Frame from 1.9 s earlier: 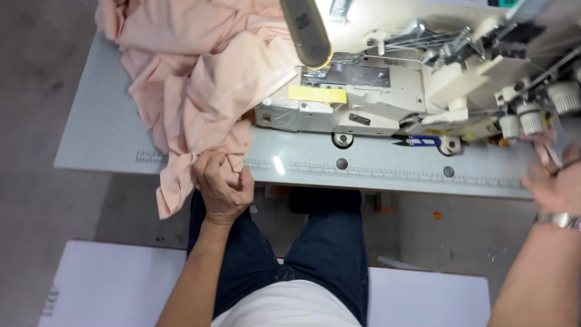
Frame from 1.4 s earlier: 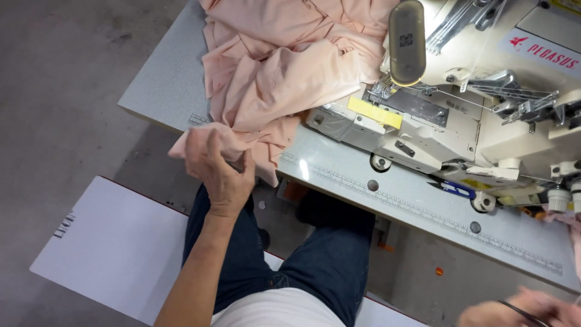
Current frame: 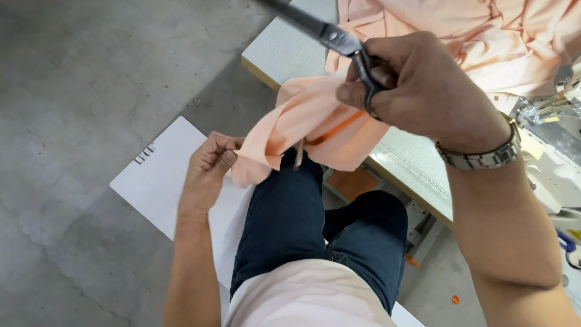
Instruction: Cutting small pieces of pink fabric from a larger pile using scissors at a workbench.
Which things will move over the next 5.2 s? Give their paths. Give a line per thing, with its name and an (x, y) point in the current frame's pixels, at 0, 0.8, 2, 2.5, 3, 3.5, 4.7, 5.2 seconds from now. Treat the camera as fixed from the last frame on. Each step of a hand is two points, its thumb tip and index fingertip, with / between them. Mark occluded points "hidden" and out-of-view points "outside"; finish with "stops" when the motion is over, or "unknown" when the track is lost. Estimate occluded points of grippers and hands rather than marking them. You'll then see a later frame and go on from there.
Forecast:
metal scissors with black handles: (334, 38) hidden (315, 207) (288, 204) (291, 203) (295, 204) (367, 84) (271, 176)
pink fabric piece: (295, 123) (128, 119) (192, 181) (198, 178) (195, 179) (196, 186) (209, 201) hidden
pink fabric piece: hidden hidden (321, 163) (321, 163) (321, 163) (321, 163) (234, 98) (155, 165)
pink fabric piece: hidden hidden hidden hidden hidden hidden (406, 76) (330, 123)
left hand: (232, 151)/(233, 151) outside (281, 185)/(279, 190) (276, 189)/(274, 193) (273, 192)/(270, 185) (276, 188)/(284, 195) (154, 105)/(156, 104) (202, 260)/(202, 249)

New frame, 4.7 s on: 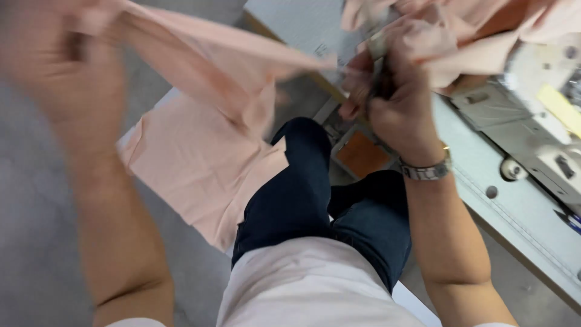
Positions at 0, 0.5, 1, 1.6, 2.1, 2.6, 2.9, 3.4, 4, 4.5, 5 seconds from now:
metal scissors with black handles: (378, 50) (269, 152) (301, 150) (278, 182) (326, 109) (334, 75) (287, 128) (310, 153) (302, 170) (391, 62) outside
pink fabric piece: (218, 64) (141, 137) (183, 156) (187, 146) (178, 154) (178, 154) hidden hidden hidden hidden hidden
pink fabric piece: (427, 41) (335, 96) (326, 123) (320, 125) (271, 115) (98, 106) (169, 166) (181, 158) (175, 180) stops
pink fabric piece: hidden hidden hidden hidden hidden hidden (339, 59) (338, 66) (338, 66) (321, 77) (214, 81)
left hand: (134, 71)/(137, 69) (198, 234)/(198, 223) (267, 162)/(267, 166) (272, 167)/(260, 155) (229, 119)/(232, 118) unknown
right hand: (344, 92)/(350, 66) (281, 160)/(282, 162) (291, 184)/(299, 142) (278, 204)/(268, 175) (340, 134)/(334, 102) (300, 90)/(299, 80) (297, 147)/(297, 146) (304, 193)/(309, 141) (300, 205)/(294, 164) (396, 103)/(388, 61) (319, 36)/(329, 36)

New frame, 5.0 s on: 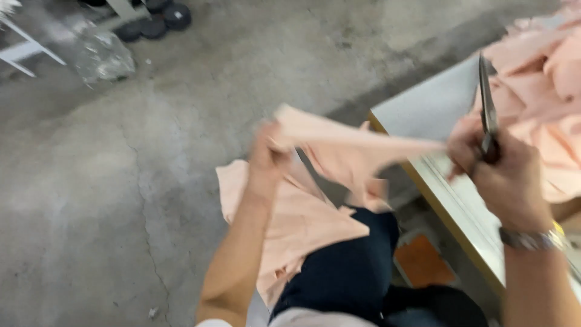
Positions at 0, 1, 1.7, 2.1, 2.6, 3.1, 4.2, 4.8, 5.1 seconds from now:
metal scissors with black handles: (488, 116) (376, 220) (375, 247) (406, 248) (483, 193) (527, 207) (352, 218) (379, 236) (387, 264)
pink fabric piece: (345, 154) (276, 199) (276, 200) (268, 202) (268, 202) (268, 202) hidden hidden hidden
pink fabric piece: hidden (448, 177) (448, 177) (448, 177) (407, 175) (407, 193) (278, 198) (281, 200) (285, 200)
left hand: (275, 128)/(275, 127) (367, 234)/(370, 221) (361, 234)/(357, 239) (394, 211)/(380, 193) (349, 189)/(366, 182) (330, 168)/(340, 169) (358, 199)/(353, 182) (367, 226)/(364, 233) (362, 230)/(360, 236)
right hand: (451, 151)/(460, 153) (369, 251)/(377, 219) (371, 276)/(366, 242) (393, 272)/(393, 235) (476, 222)/(477, 214) (489, 231)/(496, 236) (373, 244)/(362, 217) (370, 264)/(370, 233) (385, 278)/(364, 251)

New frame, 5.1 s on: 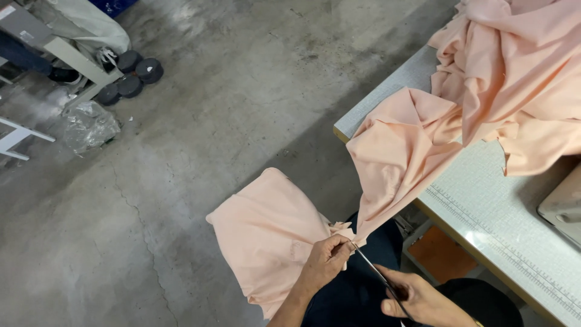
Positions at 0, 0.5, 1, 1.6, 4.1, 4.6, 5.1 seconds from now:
metal scissors with black handles: (381, 277) (365, 257) (362, 258) (400, 250) hidden hidden (359, 189)
pink fabric piece: (268, 236) (273, 231) (278, 229) (278, 229) hidden hidden hidden
pink fabric piece: (399, 150) (399, 150) (399, 150) (400, 139) (268, 236) (260, 236) (256, 239)
left hand: (352, 245)/(353, 252) (351, 247)/(351, 257) (351, 255)/(350, 265) (384, 193)/(400, 196) (244, 282)/(244, 286) (338, 239)/(338, 220) (345, 246)/(351, 239)
right hand: (378, 293)/(358, 267) (363, 285)/(354, 249) (368, 281)/(348, 250) (393, 276)/(379, 236) unknown

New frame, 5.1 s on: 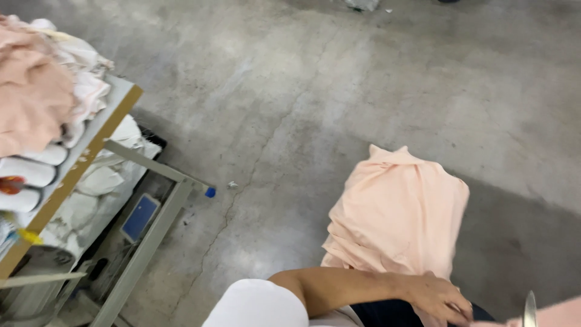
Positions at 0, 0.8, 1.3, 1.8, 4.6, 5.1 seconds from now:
metal scissors with black handles: (530, 311) outside outside outside hidden (498, 306)
pink fabric piece: (399, 213) (427, 212) (437, 215) (441, 221) (465, 220) hidden
pink fabric piece: hidden outside outside outside (579, 177) (459, 219)
left hand: (467, 324)/(469, 324) (469, 308)/(465, 307) (476, 318)/(482, 313) (484, 314)/(479, 310) (517, 127)/(512, 127) (355, 250)/(372, 253)
right hand: outside/(502, 310) outside outside/(474, 319) outside/(469, 313) unknown

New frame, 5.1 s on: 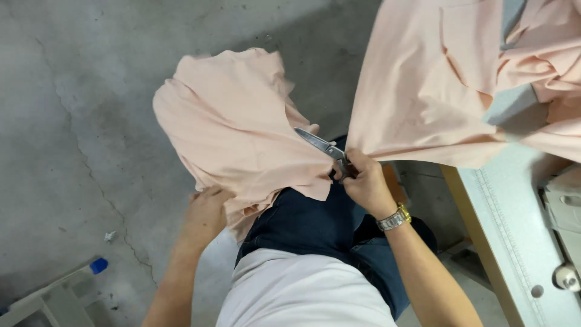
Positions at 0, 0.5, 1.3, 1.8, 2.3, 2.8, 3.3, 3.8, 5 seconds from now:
metal scissors with black handles: (330, 150) (366, 194) (389, 219) (487, 138) (562, 135) (352, 155) (376, 212) (375, 200) (506, 136)
pink fabric piece: (236, 123) (246, 121) (276, 125) (276, 125) (276, 125) hidden hidden hidden hidden
pink fabric piece: (427, 86) (436, 95) (436, 95) (376, 111) (272, 65) (253, 124) (250, 118) (253, 123) (253, 123)
pink fabric piece: hidden hidden hidden hidden hidden (460, 124) (458, 123) (458, 123) (235, 80)
left hand: (221, 208)/(236, 195) (328, 175)/(324, 174) (393, 127)/(366, 109) (333, 149)/(345, 116) (145, 41)/(128, 19) (238, 171)/(220, 150) (344, 173)/(340, 173) (357, 165)/(357, 144) (17, 58)/(3, 2)
right hand: (335, 168)/(338, 165) (351, 231)/(361, 181) (373, 253)/(375, 205) (473, 170)/(475, 144) (478, 125)/(483, 135) (354, 173)/(358, 169) (368, 238)/(366, 198) (362, 230)/(366, 187) (457, 119)/(463, 115)

